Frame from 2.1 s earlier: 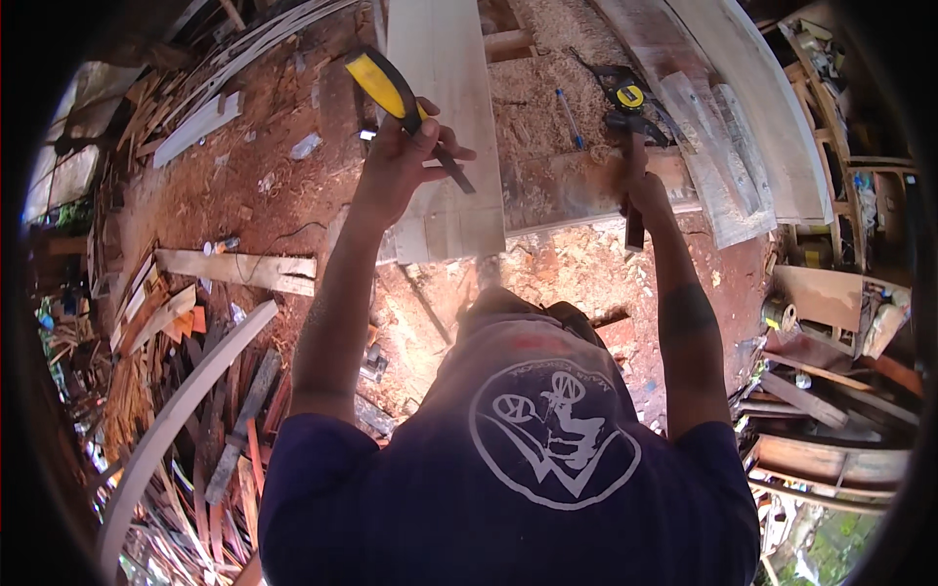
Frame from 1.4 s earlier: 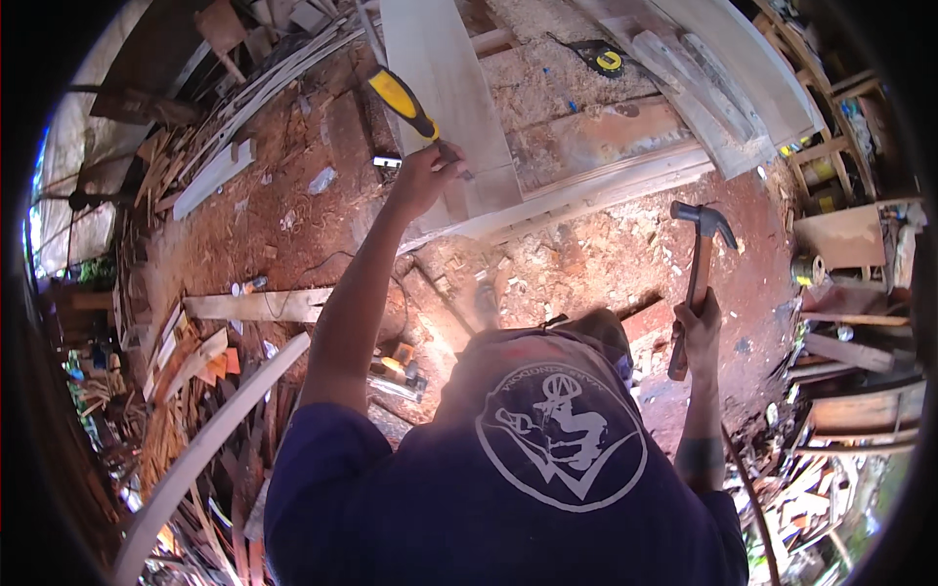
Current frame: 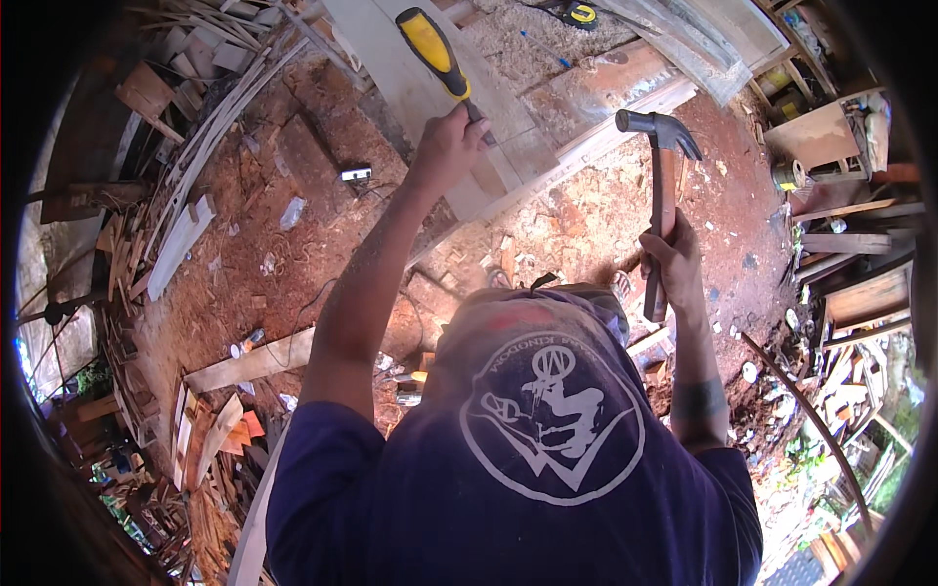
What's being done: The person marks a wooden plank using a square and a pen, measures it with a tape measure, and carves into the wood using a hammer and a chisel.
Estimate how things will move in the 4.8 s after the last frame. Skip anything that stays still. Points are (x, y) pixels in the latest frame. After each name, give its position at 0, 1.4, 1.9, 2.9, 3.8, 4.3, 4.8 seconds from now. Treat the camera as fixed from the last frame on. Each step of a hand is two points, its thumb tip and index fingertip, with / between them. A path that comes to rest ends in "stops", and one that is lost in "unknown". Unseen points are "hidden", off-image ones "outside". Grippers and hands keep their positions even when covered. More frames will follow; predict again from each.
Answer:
chisel with yellow and black handle: (459, 89) (465, 98) (473, 102) (584, 79) (462, 82) (464, 86) (490, 98)
claw hammer: (663, 199) (746, 79) (796, 75) (752, 286) (706, 210) (693, 178) (787, 86)
left hand: (486, 123)/(480, 126) (490, 129)/(478, 132) (494, 133)/(481, 134) (579, 91)/(566, 92) (489, 62)/(473, 98) (499, 68)/(485, 104) (522, 83)/(503, 117)
right hand: (646, 236)/(652, 228) outside/(702, 9) outside (743, 286)/(733, 294) (696, 222)/(688, 235) (681, 193)/(677, 208) (745, 15)/(735, 24)

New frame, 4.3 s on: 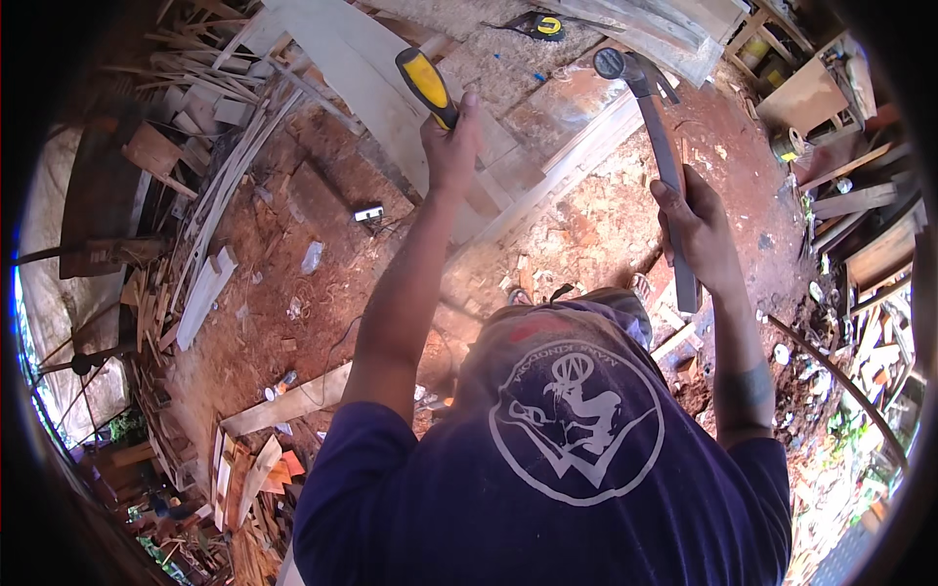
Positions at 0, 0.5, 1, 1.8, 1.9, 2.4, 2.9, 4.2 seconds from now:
chisel with yellow and black handle: (444, 117) (469, 124) (465, 123) (420, 119) (424, 126) (435, 131) (448, 129) (394, 148)
claw hammer: (668, 164) (716, 44) (707, 88) (695, 135) (687, 138) (675, 126) (716, 91) (704, 138)
left hand: (472, 95)/(466, 131) (496, 105)/(485, 140) (493, 105)/(483, 136) (463, 105)/(450, 126) (458, 113)/(441, 136) (466, 115)/(448, 140) (479, 119)/(459, 143) (428, 129)/(418, 155)
right hand: (658, 181)/(660, 197) outside (586, 33)/(612, 17) (668, 145)/(665, 169) (666, 139)/(663, 165) (650, 135)/(651, 159) (671, 11)/(670, 37) (678, 153)/(679, 158)

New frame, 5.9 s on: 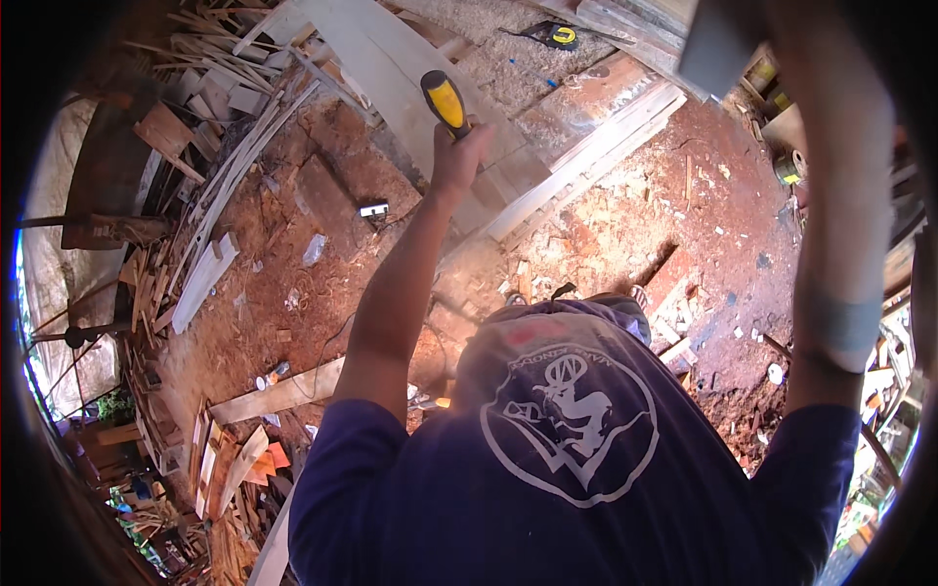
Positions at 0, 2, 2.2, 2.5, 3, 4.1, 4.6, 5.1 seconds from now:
chisel with yellow and black handle: (457, 127) (434, 137) (431, 129) (446, 117) (445, 134) (429, 128) (428, 133) (447, 133)
claw hammer: (718, 37) (753, 52) (706, 61) (691, 59) (699, 53) (651, 78) (626, 66) (738, 63)
left hand: (488, 125)/(474, 145) (467, 130)/(449, 149) (466, 125)/(448, 143) (480, 116)/(465, 131) (477, 133)/(466, 143) (462, 130)/(444, 146) (464, 132)/(445, 147) (480, 135)/(469, 147)

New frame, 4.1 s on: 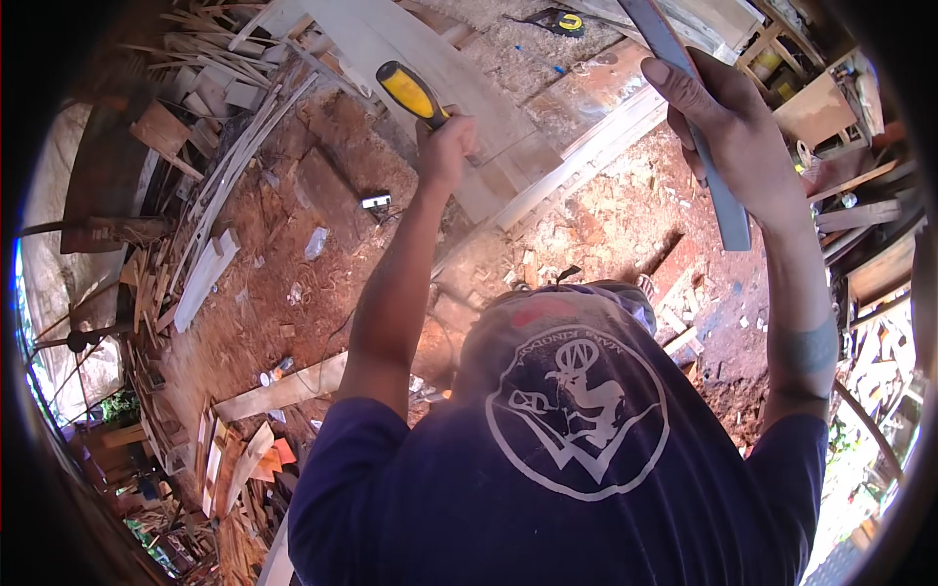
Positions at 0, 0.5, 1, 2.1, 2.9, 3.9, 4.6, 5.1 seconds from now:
chisel with yellow and black handle: (435, 116) (435, 121) (454, 121) (448, 127) (453, 148) (569, 194) (565, 199) (560, 196)
claw hammer: (679, 66) (654, 52) (788, 62) (714, 162) (697, 381) (677, 532) (582, 330) (592, 345)
left hand: (469, 117)/(451, 134) (472, 120)/(453, 135) (489, 123)/(478, 135) (481, 127)/(462, 143) (480, 145)/(472, 157) (571, 195)/(567, 193) (561, 202)/(561, 201) (570, 198)/(559, 190)
right hand: (640, 61)/(654, 97) (616, 62)/(634, 89) unknown

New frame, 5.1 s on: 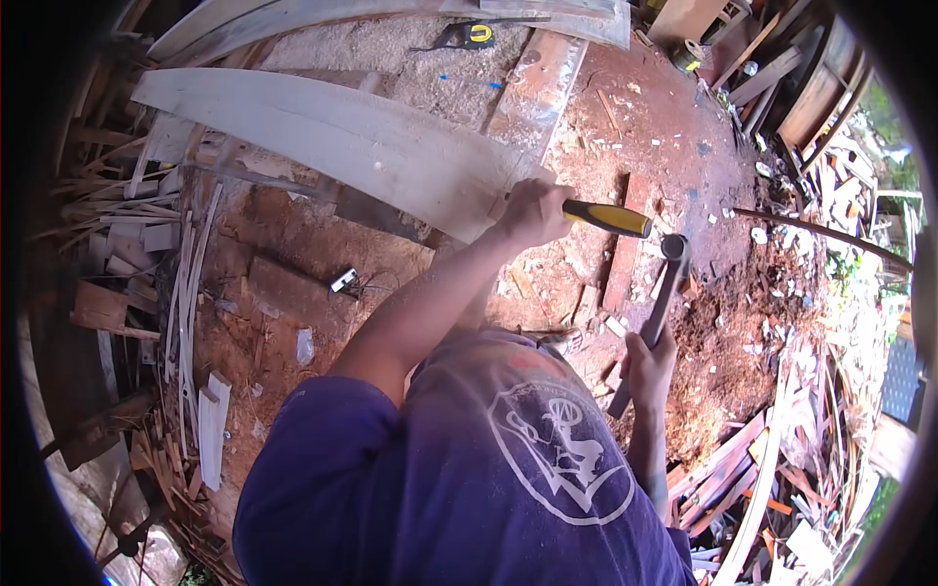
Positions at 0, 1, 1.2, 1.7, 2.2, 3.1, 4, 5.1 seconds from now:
chisel with yellow and black handle: (570, 208) (580, 213) (443, 127) (579, 219) (571, 220) (563, 211) (585, 217) (567, 212)
claw hammer: (655, 318) (697, 288) (696, 330) (701, 350) (657, 314) (689, 334) (790, 375) (649, 321)
left hand: (580, 207)/(565, 203) (574, 214)/(569, 214) (484, 119)/(471, 147) (577, 225)/(576, 220) (571, 221)/(563, 224) (568, 219)/(566, 214) (583, 221)/(575, 219) (565, 212)/(561, 210)
right hand: (636, 338)/(636, 333) (687, 324)/(689, 315) (673, 352)/(676, 347) (677, 351)/(683, 350) (637, 342)/(644, 336) (662, 340)/(667, 343) (760, 353)/(762, 361) (626, 341)/(628, 337)

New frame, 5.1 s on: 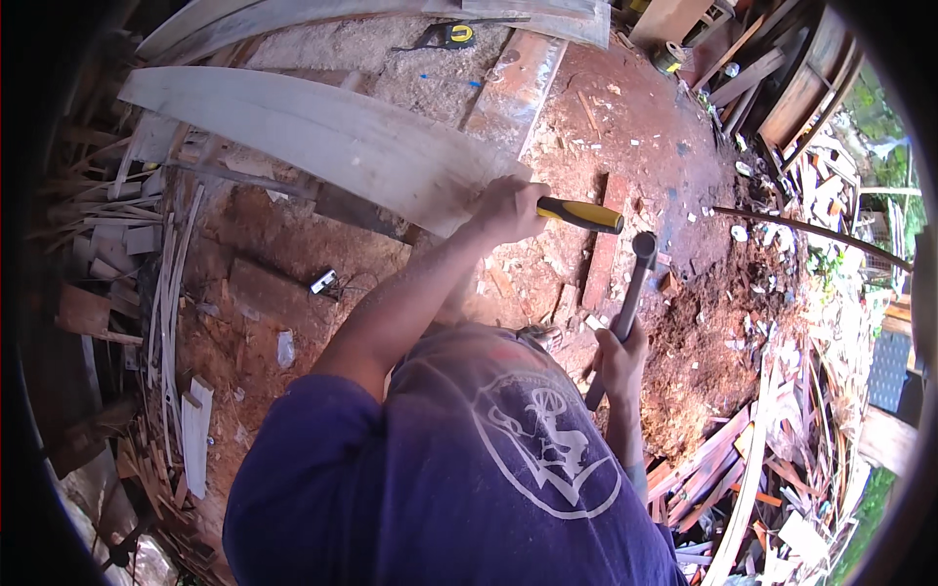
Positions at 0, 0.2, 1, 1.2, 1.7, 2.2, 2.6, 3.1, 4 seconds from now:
chisel with yellow and black handle: (544, 207) (530, 222) (557, 229) (553, 222) (552, 220) (543, 221) (520, 193) (559, 231) (546, 225)
claw hammer: (627, 312) (671, 342) (688, 341) (778, 405) (723, 381) (619, 316) (678, 334) (682, 340) (731, 347)
left hand: (542, 206)/(538, 204) (540, 210)/(533, 211) (554, 233)/(548, 227) (549, 228)/(544, 224) (549, 220)/(544, 220) (542, 227)/(536, 222) (536, 188)/(527, 200) (558, 235)/(547, 227) (544, 223)/(538, 223)
right hand: (604, 332)/(606, 329) (642, 348)/(647, 349) (659, 342)/(667, 340) (759, 369)/(765, 369) (691, 348)/(694, 349) (597, 339)/(605, 337) (647, 338)/(654, 341) (649, 340)/(659, 340) (699, 335)/(699, 342)

